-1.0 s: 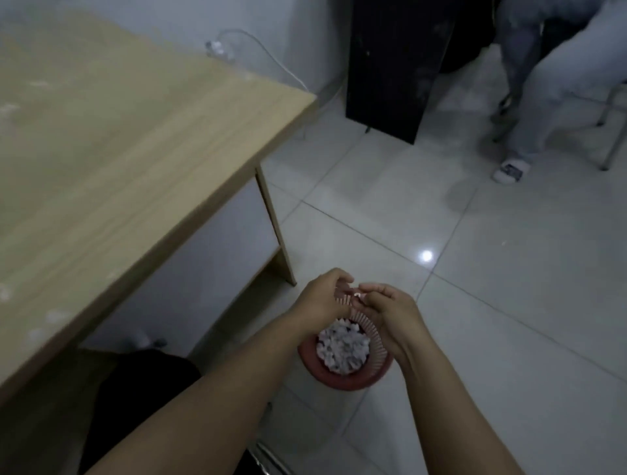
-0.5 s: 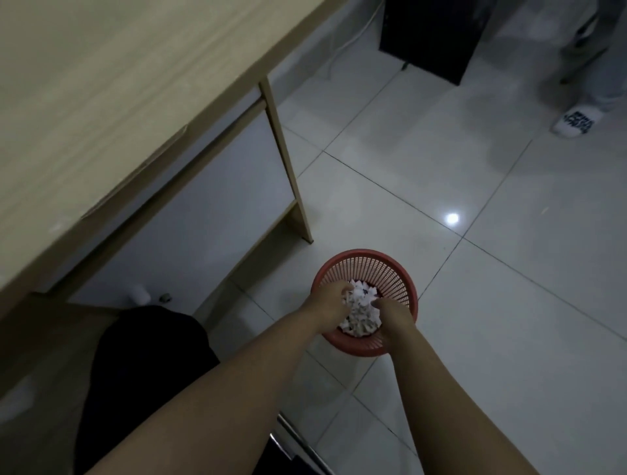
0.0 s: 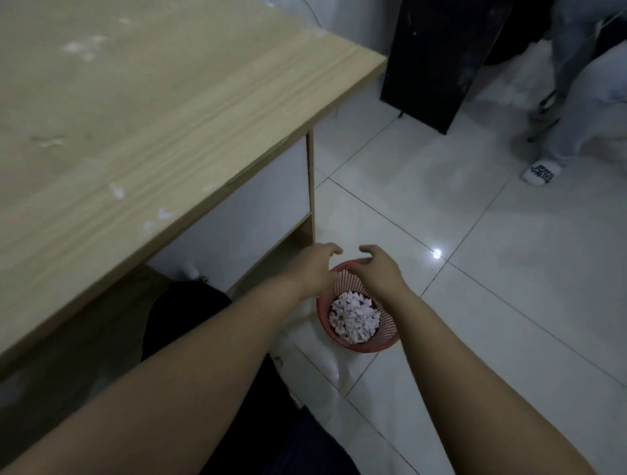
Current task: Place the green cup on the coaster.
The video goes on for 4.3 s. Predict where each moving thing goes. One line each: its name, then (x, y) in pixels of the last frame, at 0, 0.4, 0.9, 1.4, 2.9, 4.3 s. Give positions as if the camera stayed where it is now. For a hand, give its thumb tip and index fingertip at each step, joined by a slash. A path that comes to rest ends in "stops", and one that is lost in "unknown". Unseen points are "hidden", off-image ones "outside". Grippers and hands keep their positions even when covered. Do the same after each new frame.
left hand: (339, 271)/(341, 247) (254, 222)/(259, 178) outside unknown
right hand: (349, 265)/(359, 246) (236, 204)/(250, 152) outside unknown

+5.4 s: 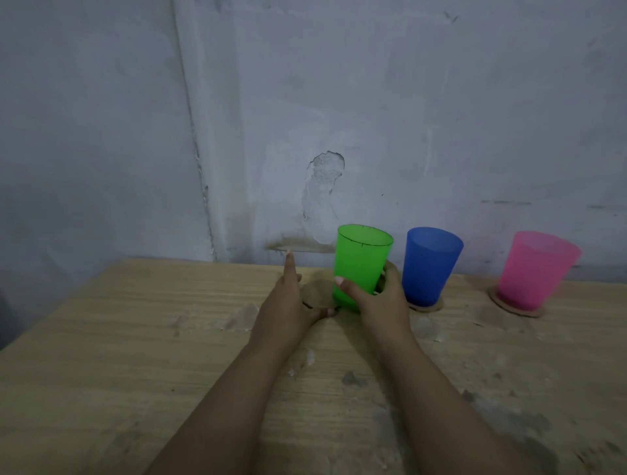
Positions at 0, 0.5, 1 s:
green plastic cup: (360, 264) (329, 260) (325, 262)
left hand: (337, 312)/(286, 249) (338, 305)/(306, 296) (335, 304)/(304, 297)
right hand: (337, 277)/(365, 255) (312, 281)/(333, 255) (309, 289)/(334, 257)

